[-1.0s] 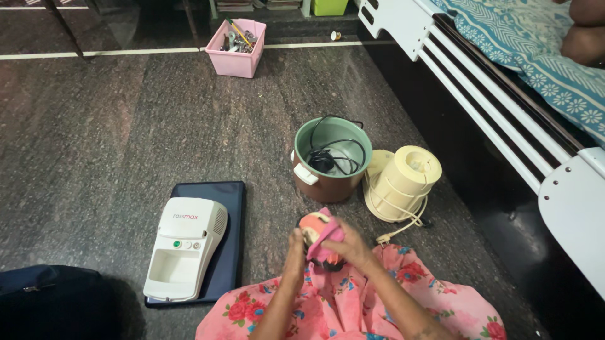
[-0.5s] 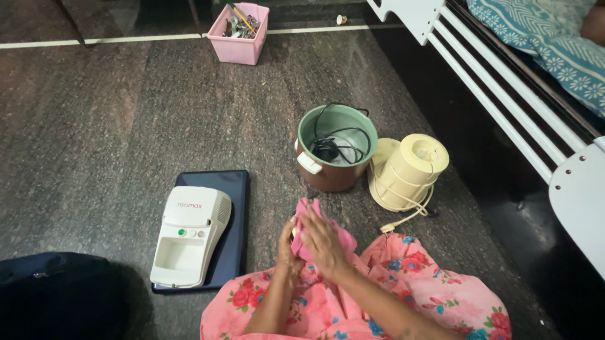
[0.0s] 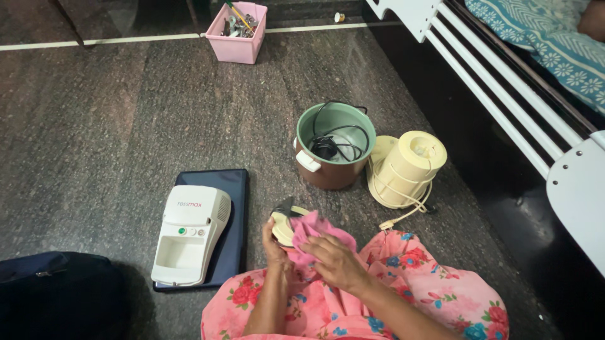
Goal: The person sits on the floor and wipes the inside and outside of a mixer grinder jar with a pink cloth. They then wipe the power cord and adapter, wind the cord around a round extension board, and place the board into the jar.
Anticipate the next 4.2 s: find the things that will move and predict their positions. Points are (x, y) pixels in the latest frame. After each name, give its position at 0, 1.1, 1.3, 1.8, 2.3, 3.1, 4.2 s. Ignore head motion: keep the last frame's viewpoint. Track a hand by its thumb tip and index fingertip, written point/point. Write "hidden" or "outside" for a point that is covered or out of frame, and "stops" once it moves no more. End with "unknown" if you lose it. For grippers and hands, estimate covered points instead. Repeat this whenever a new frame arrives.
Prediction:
round orange and cream extension board with black cord: (291, 229) (319, 229) (308, 228) (315, 258) (300, 239) (328, 237) (356, 223)
pink cloth: (320, 238) (344, 233) (332, 229) (314, 225) (323, 244) (352, 236) (379, 222)
left hand: (268, 214)/(283, 209) (290, 214)/(308, 205) (290, 216)/(307, 215) (291, 224)/(308, 215) (282, 222)/(302, 212) (289, 214)/(307, 212) (308, 230)/(314, 233)
right hand: (316, 262)/(303, 243) (334, 225)/(336, 203) (318, 245)/(320, 215) (294, 217)/(300, 203) (322, 242)/(326, 220) (344, 231)/(346, 218) (367, 222)/(372, 201)

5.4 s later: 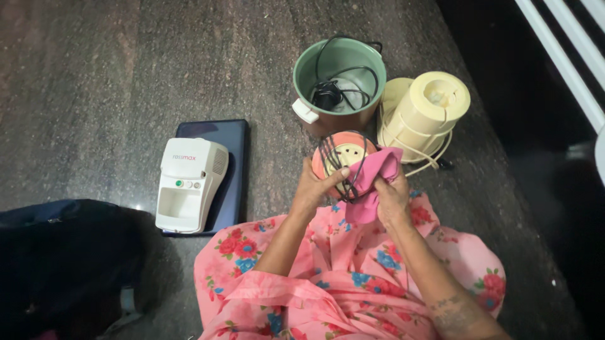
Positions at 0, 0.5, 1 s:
round orange and cream extension board with black cord: (344, 163) (320, 123) (345, 54)
pink cloth: (371, 181) (366, 186) (385, 164)
left hand: (345, 171)/(327, 161) (315, 128)/(307, 124) (344, 56)/(326, 52)
right hand: (373, 171)/(379, 154) (367, 172)/(360, 161) (396, 144)/(395, 133)

